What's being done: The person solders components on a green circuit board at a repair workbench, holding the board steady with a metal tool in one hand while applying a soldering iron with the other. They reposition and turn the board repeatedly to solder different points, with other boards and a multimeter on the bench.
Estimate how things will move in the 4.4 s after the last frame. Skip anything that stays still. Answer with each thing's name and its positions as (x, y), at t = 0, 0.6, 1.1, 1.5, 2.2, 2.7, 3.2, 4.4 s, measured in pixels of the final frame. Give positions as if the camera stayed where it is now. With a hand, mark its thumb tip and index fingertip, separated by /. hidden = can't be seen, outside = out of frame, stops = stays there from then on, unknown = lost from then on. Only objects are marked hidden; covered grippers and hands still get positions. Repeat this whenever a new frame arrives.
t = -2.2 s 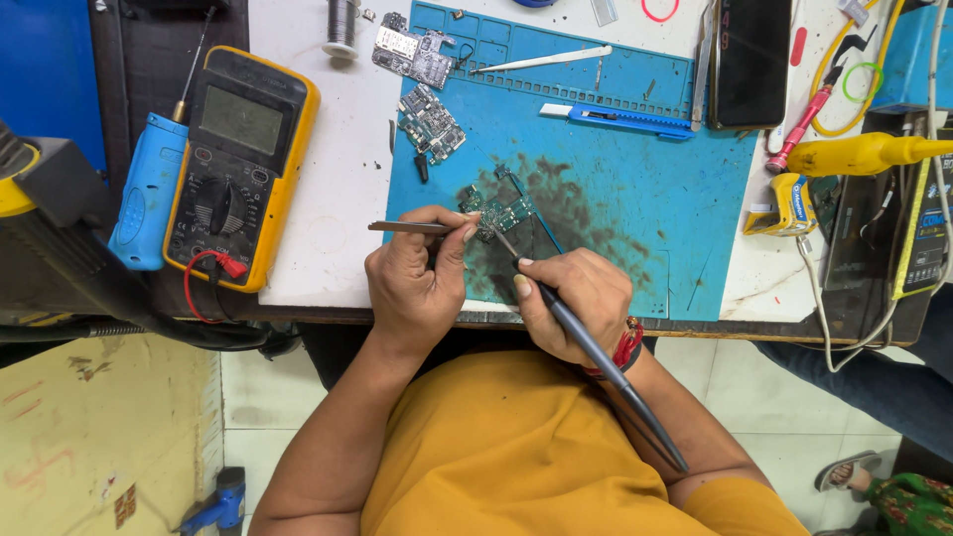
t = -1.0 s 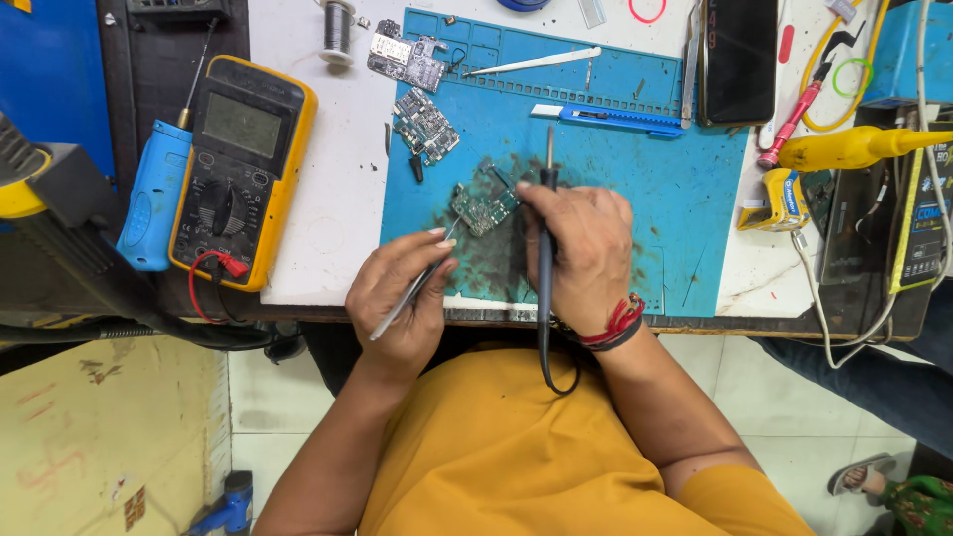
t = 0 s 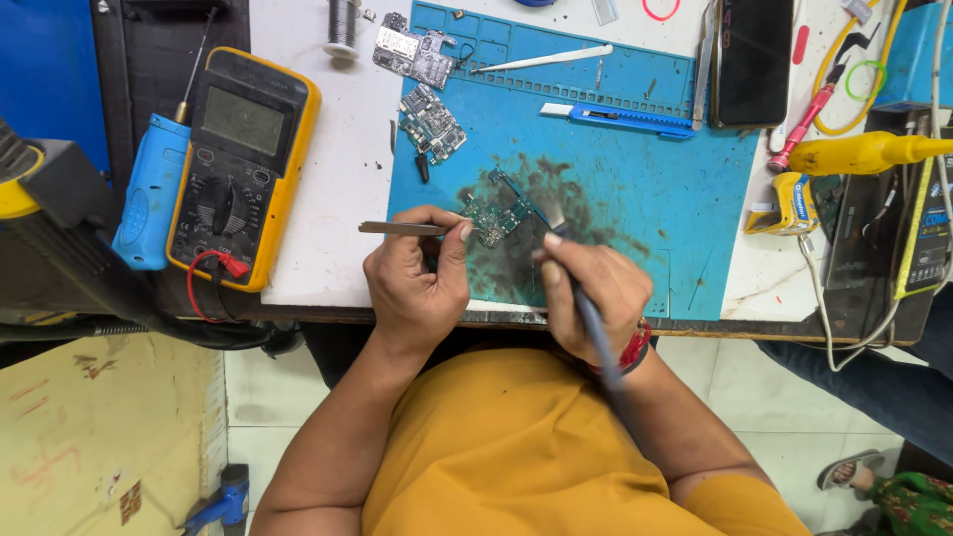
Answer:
grey soldering iron: (587, 310) (577, 300) (597, 340) stops
right hand: (546, 256)/(546, 241) (534, 255)/(560, 227) (530, 278)/(537, 269) stops

